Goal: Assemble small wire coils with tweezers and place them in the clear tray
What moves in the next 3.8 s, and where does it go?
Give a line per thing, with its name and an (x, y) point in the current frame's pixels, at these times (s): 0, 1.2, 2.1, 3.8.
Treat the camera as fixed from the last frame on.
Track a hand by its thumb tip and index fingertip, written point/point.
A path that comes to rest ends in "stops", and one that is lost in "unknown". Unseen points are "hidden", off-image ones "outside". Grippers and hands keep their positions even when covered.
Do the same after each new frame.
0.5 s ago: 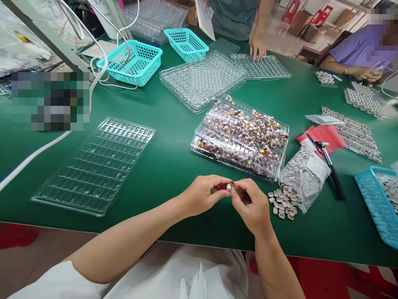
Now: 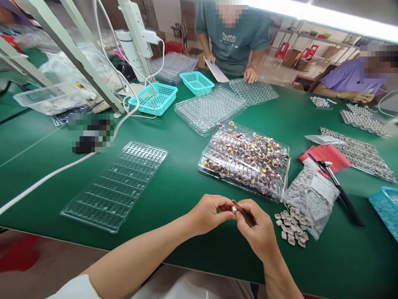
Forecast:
dark metal tweezers: (243, 212) (245, 209) (242, 207) (234, 205)
right hand: (240, 214)/(237, 213) (239, 212)/(236, 213) (239, 212)/(238, 216) (238, 214)/(232, 207)

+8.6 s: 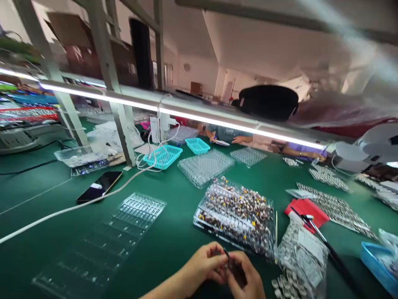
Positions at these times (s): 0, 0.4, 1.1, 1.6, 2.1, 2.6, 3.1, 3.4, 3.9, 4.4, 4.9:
dark metal tweezers: (230, 260) (236, 263) (236, 262) (236, 261) (237, 261) (240, 264) (242, 264) (242, 260) (243, 259) (243, 256) (239, 263)
left hand: (228, 256)/(224, 256) (228, 256)/(226, 264) (229, 259)/(232, 270) (230, 257)/(231, 268) (229, 258)/(231, 268) (230, 257)/(231, 268) (231, 257)/(232, 269) (230, 258)/(232, 270) (231, 259)/(232, 272) (231, 258)/(232, 271) (230, 255)/(232, 268)

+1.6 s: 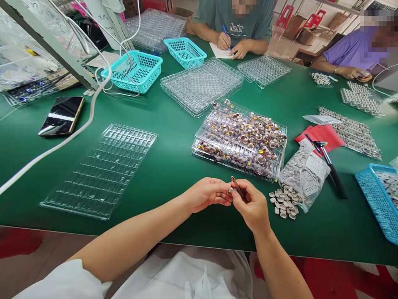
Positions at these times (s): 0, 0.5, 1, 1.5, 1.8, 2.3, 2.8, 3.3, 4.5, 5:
dark metal tweezers: (238, 188) (239, 187) (243, 190) (244, 190) (245, 187) (247, 186) (247, 184) (241, 189) (234, 187) (232, 186)

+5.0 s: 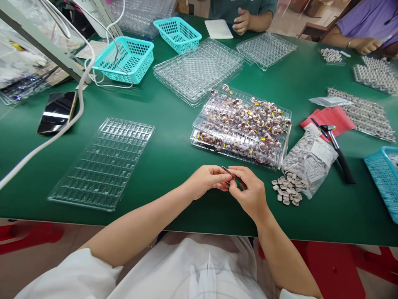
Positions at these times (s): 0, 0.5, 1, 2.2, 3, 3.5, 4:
dark metal tweezers: (233, 175) (229, 174) (228, 174) (239, 177) (240, 178) (242, 175) (244, 172)
right hand: (234, 181)/(227, 173) (234, 181)/(226, 175) (233, 183)/(225, 177) (237, 181)/(229, 175) (235, 182)/(231, 181) (234, 180)/(231, 178) (234, 180)/(233, 178)

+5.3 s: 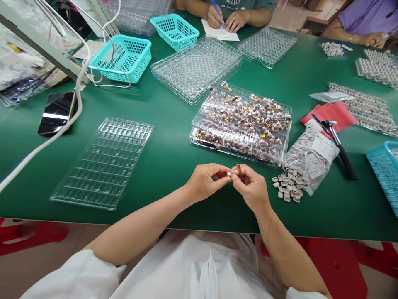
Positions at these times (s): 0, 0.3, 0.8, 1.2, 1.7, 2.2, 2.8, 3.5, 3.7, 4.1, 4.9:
small white wire coil component: (229, 174) (230, 175) (230, 173) (229, 172) (228, 174) (230, 174) (229, 174) (230, 176) (230, 176) (231, 175) (236, 170)
left hand: (230, 178)/(232, 175) (230, 179)/(233, 175) (230, 178)/(234, 170) (230, 177)/(232, 169) (228, 176)/(232, 170) (229, 177)/(233, 171) (228, 177)/(232, 174) (231, 179)/(235, 174) (231, 179)/(235, 175) (231, 178)/(235, 174) (229, 176)/(233, 165)

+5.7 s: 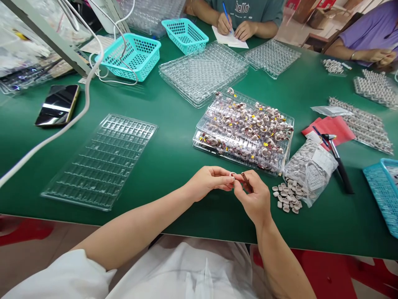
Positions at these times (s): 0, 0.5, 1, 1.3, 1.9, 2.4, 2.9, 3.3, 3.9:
dark metal tweezers: (247, 182) (246, 180) (246, 181) (246, 180) (246, 177) (241, 177) stops

